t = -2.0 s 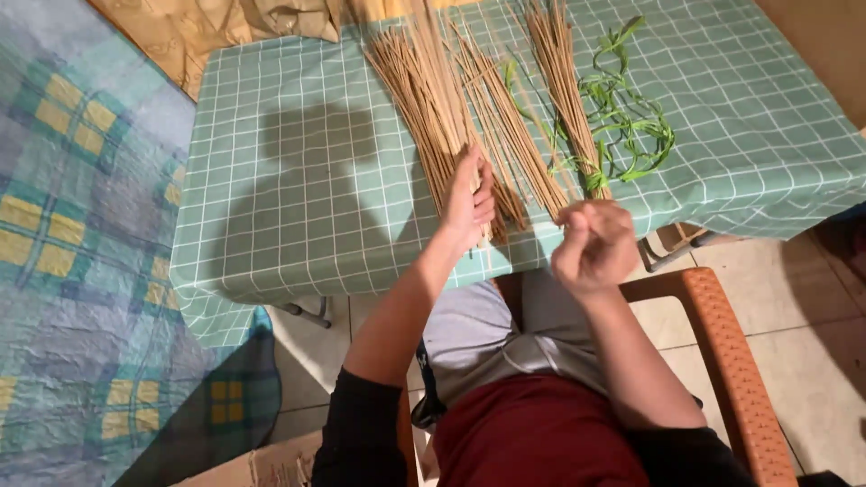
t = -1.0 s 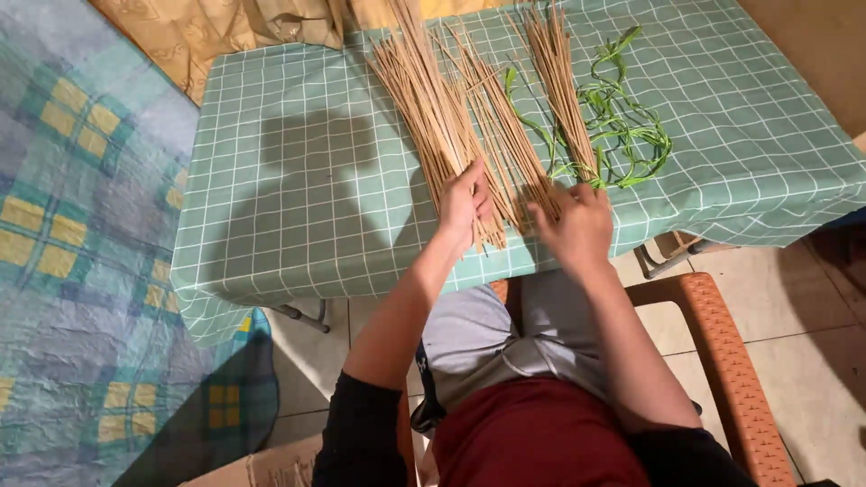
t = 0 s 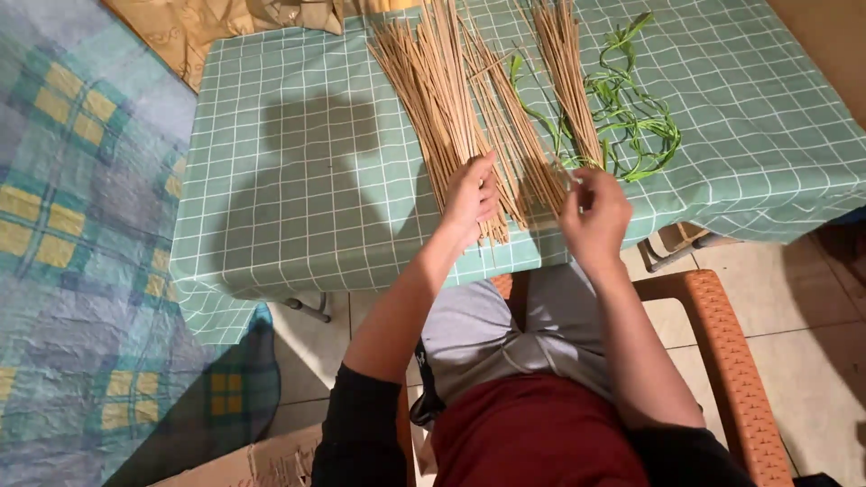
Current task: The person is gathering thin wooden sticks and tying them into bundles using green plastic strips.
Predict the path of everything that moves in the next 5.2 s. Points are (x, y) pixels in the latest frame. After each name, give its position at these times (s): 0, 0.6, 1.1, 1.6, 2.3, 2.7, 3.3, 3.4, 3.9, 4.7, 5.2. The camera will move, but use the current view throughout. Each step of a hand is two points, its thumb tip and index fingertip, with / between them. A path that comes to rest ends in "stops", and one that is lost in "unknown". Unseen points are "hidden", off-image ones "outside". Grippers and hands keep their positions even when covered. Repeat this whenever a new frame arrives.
untied bunch of thin wooden sticks: (456, 103) (452, 94) (443, 96) (430, 104) (440, 103) (460, 106) (406, 96) (433, 89) (434, 80) (449, 67) (443, 62)
left hand: (491, 149)/(486, 179) (489, 144)/(498, 171) (487, 146)/(489, 180) (473, 147)/(477, 186) (478, 150)/(476, 182) (504, 155)/(500, 178) (499, 160)/(501, 198) (506, 160)/(507, 196) (498, 156)/(482, 194) (505, 162)/(494, 195) (489, 151)/(510, 179)
right hand: (577, 186)/(574, 176) (565, 194)/(571, 183) (519, 201)/(513, 197) (528, 199)/(537, 181) (577, 178)/(576, 157) (503, 226)/(496, 219) (521, 221)/(509, 212) (525, 213)/(512, 202) (550, 203)/(551, 203) (585, 192)/(590, 192) (499, 244)/(492, 243)

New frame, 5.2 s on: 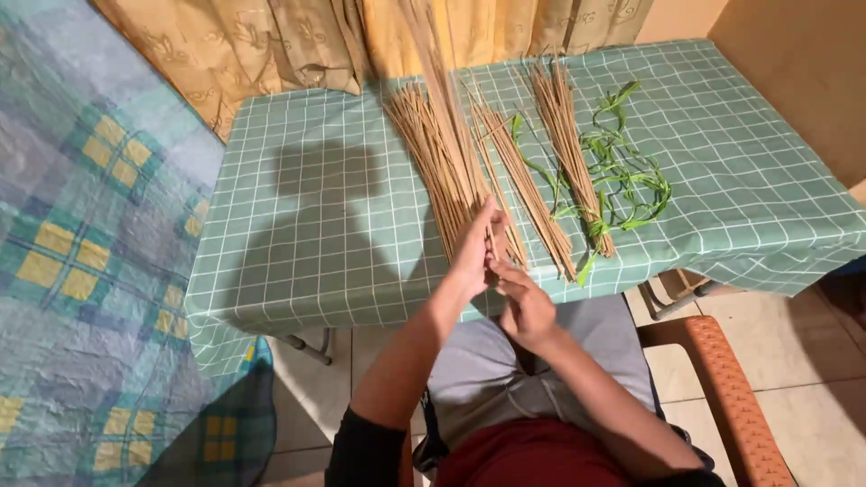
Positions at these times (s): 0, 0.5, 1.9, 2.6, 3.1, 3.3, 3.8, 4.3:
untied bunch of thin wooden sticks: (452, 122) (404, 138) (428, 145) (445, 146) (411, 143) (435, 154) (456, 146) (454, 141)
left hand: (492, 198)/(512, 224) (471, 194)/(484, 231) (489, 198)/(476, 233) (502, 207)/(501, 237) (484, 195)/(492, 231) (510, 209)/(516, 243) (512, 209)/(501, 245) (498, 207)/(485, 236)
right hand: (502, 285)/(495, 284) (535, 255)/(520, 246) (561, 231)/(559, 212) (496, 258)/(491, 246) (541, 243)/(517, 248) (553, 236)/(526, 237) (530, 226)/(524, 230) (547, 241)/(552, 242)

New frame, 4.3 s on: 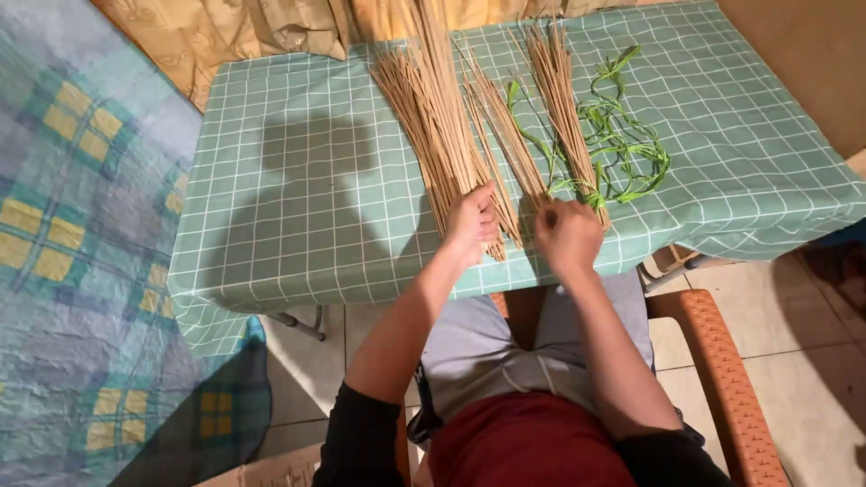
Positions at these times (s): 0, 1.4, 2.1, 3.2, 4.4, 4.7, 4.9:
untied bunch of thin wooden sticks: (447, 108) (380, 122) (416, 114) (444, 105) (382, 104) (372, 115) (378, 130)
left hand: (493, 179)/(480, 210) (473, 167)/(487, 198) (483, 170)/(489, 210) (500, 184)/(483, 204) (483, 165)/(490, 194) (449, 159)/(457, 205) (481, 170)/(481, 213)
right hand: (542, 215)/(547, 216) (495, 220)/(492, 222) (523, 202)/(518, 204) (526, 225)/(531, 205) (496, 239)/(493, 226) (514, 228)/(513, 234) (555, 226)/(530, 224)

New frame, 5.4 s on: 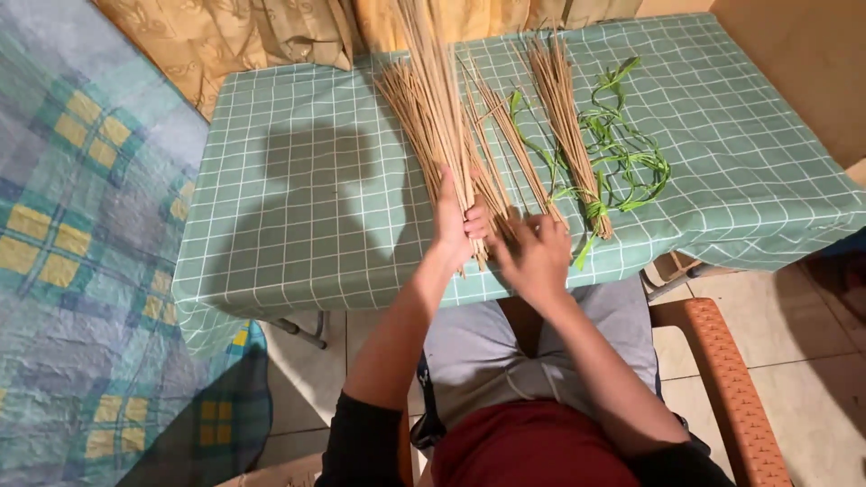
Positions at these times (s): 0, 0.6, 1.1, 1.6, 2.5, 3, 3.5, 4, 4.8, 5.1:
untied bunch of thin wooden sticks: (444, 108) (438, 103) (440, 99) (435, 96) (455, 96) (428, 84) (432, 90) (440, 101) (402, 99) (366, 111)
left hand: (439, 165)/(480, 174) (441, 167)/(475, 178) (461, 170)/(482, 185) (460, 169)/(487, 200) (466, 192)/(508, 217) (441, 180)/(481, 204) (444, 179)/(484, 203) (498, 178)/(492, 201) (474, 177)/(484, 212) (465, 192)/(464, 219)
right hand: (494, 240)/(509, 224) (534, 211)/(534, 215) (533, 231)/(523, 240) (512, 249)/(512, 265) (549, 218)/(559, 219) (545, 212)/(550, 218) (544, 213)/(531, 218) (488, 258)/(487, 269) (504, 285)/(501, 293) (530, 306)/(521, 299)

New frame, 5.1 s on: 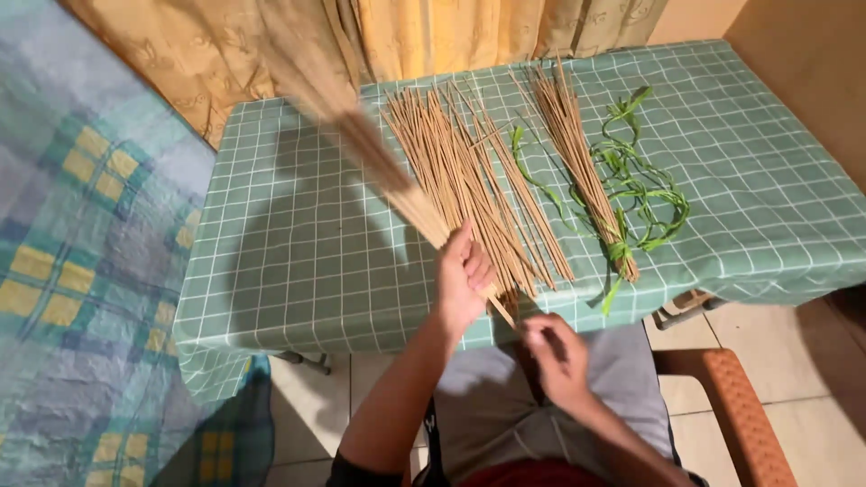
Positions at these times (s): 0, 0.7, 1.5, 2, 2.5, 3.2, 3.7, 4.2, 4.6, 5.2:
untied bunch of thin wooden sticks: (372, 152) (344, 183) (404, 176) (478, 136) (407, 128) (463, 138) (410, 137) (387, 157) (389, 155) (449, 145)
left hand: (468, 224)/(467, 249) (482, 316)/(467, 337) (504, 304)/(488, 334) (497, 220)/(525, 244) (469, 197)/(471, 220) (505, 210)/(500, 242) (470, 202)/(482, 238) (469, 202)/(474, 237) (475, 203)/(480, 243) (429, 205)/(480, 223)
right hand: (535, 333)/(526, 326) (522, 243)/(512, 240) (529, 241)/(545, 266) (526, 276)/(528, 275) (523, 259)/(522, 262) (511, 272)/(503, 273) (496, 306)/(494, 306) (519, 301)/(516, 306) (573, 270)/(556, 275) (534, 245)/(549, 229)

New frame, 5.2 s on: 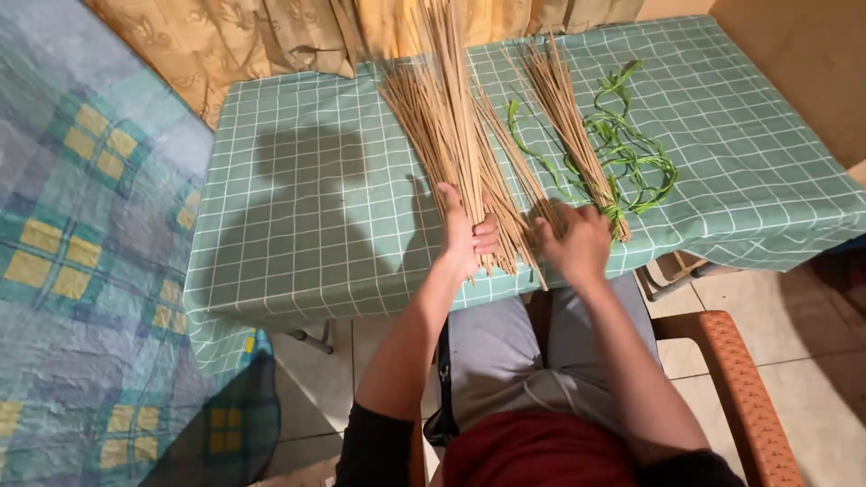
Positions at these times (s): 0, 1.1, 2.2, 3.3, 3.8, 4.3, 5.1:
untied bunch of thin wooden sticks: (459, 119) (455, 105) (440, 122) (422, 109) (453, 107) (414, 131) (408, 116)
left hand: (437, 182)/(489, 201) (449, 179)/(494, 205) (527, 201)/(519, 232) (483, 189)/(472, 210) (503, 191)/(497, 220) (513, 198)/(508, 232) (472, 179)/(471, 220)
right hand: (541, 224)/(556, 207) (574, 209)/(572, 198) (565, 235)/(550, 238) (619, 203)/(611, 208) (494, 264)/(494, 263) (551, 234)/(525, 236) (547, 224)/(543, 234)

